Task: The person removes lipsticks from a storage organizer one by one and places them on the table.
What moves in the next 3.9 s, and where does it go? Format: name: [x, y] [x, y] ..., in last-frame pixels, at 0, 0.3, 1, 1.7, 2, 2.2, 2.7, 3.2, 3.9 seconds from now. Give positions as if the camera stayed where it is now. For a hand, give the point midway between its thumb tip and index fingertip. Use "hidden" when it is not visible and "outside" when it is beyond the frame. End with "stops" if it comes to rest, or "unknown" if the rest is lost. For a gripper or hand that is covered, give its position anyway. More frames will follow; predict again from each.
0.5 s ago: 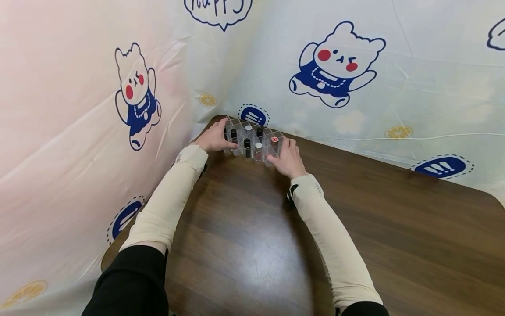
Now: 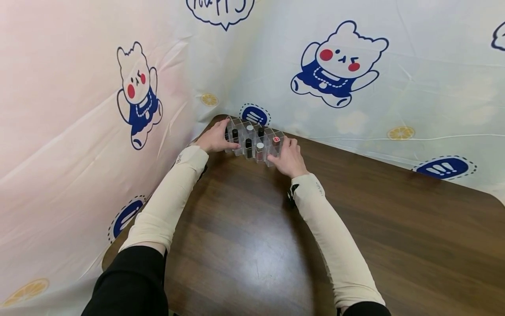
clear plastic lipstick organizer: [253, 141] [254, 142] [260, 146] [269, 151] [272, 153] [274, 154] [279, 155] [282, 158] [290, 164]
lipstick with red end label: [275, 143] [275, 143] [283, 147] [293, 153] [296, 155] [298, 156] [303, 156] [307, 159] [315, 165]
left hand: [227, 132] [228, 132] [236, 137] unknown
right hand: [270, 145] [271, 145] [278, 149] [288, 154] [291, 155] [292, 155] [296, 156] [299, 158] [307, 163]

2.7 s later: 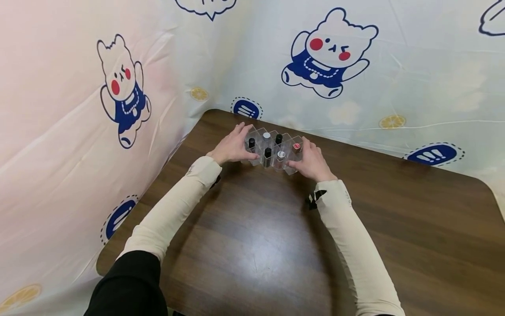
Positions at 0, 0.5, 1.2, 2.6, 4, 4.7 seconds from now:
clear plastic lipstick organizer: [271, 149] [275, 152] [283, 158] [303, 175] [309, 185] [310, 184]
lipstick with red end label: [296, 149] [300, 152] [307, 158] [329, 175] [336, 187] [336, 187]
left hand: [248, 141] [251, 142] [259, 147] [279, 165] [286, 176] [282, 167]
right hand: [288, 149] [292, 151] [300, 156] [321, 175] [329, 187] [336, 189]

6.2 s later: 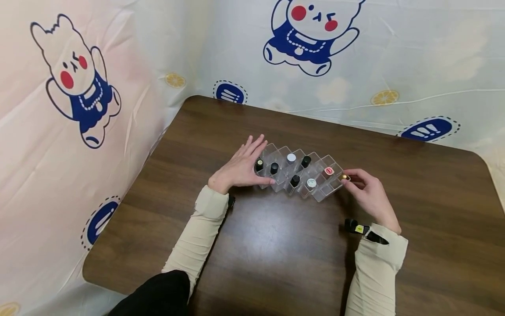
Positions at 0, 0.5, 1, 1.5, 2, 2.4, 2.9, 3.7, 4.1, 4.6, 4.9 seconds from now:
slim gold lipstick: [340, 179] [341, 179] [341, 179] [342, 177] [344, 175] [346, 174] [348, 173] [353, 171] [359, 169] [366, 169] [368, 170]
right hand: [336, 177] [336, 177] [337, 176] [338, 174] [341, 172] [342, 171] [346, 170] [350, 167] [357, 164] [365, 163] [368, 164]

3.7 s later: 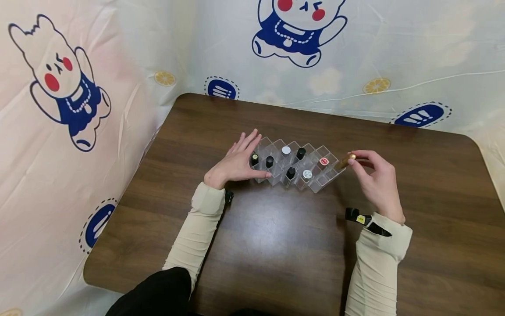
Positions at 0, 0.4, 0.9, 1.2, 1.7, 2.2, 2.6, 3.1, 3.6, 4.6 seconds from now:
slim gold lipstick: [346, 162] [352, 159] [359, 159] [361, 160] [365, 163] [366, 165] [363, 166] [358, 165] stops
right hand: [344, 157] [350, 154] [357, 153] [361, 154] [365, 157] [365, 159] [362, 160] [357, 159] stops

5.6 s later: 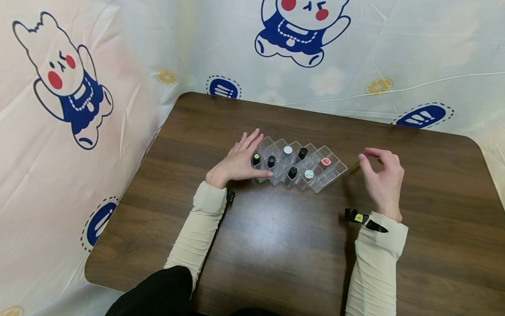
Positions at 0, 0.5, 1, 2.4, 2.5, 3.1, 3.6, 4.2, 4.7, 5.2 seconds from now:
right hand: [357, 153] [330, 160] [320, 163] [317, 163] [318, 162] [318, 161] [319, 161] [320, 160] [324, 157] [326, 156]

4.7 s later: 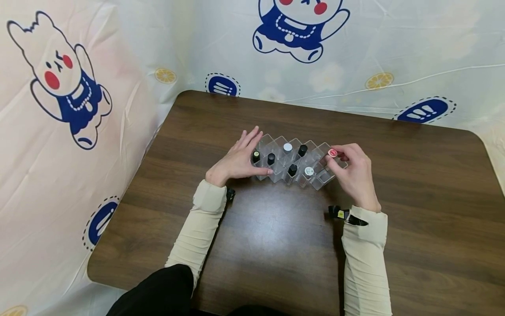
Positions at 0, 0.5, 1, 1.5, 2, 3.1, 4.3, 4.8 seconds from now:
lipstick with red end label: [328, 158] [329, 158] [330, 157] [332, 157] [333, 156] [347, 157] [367, 159] [371, 160]
right hand: [324, 154] [326, 153] [327, 151] [328, 150] [330, 148] [345, 148] [366, 151] [370, 153]

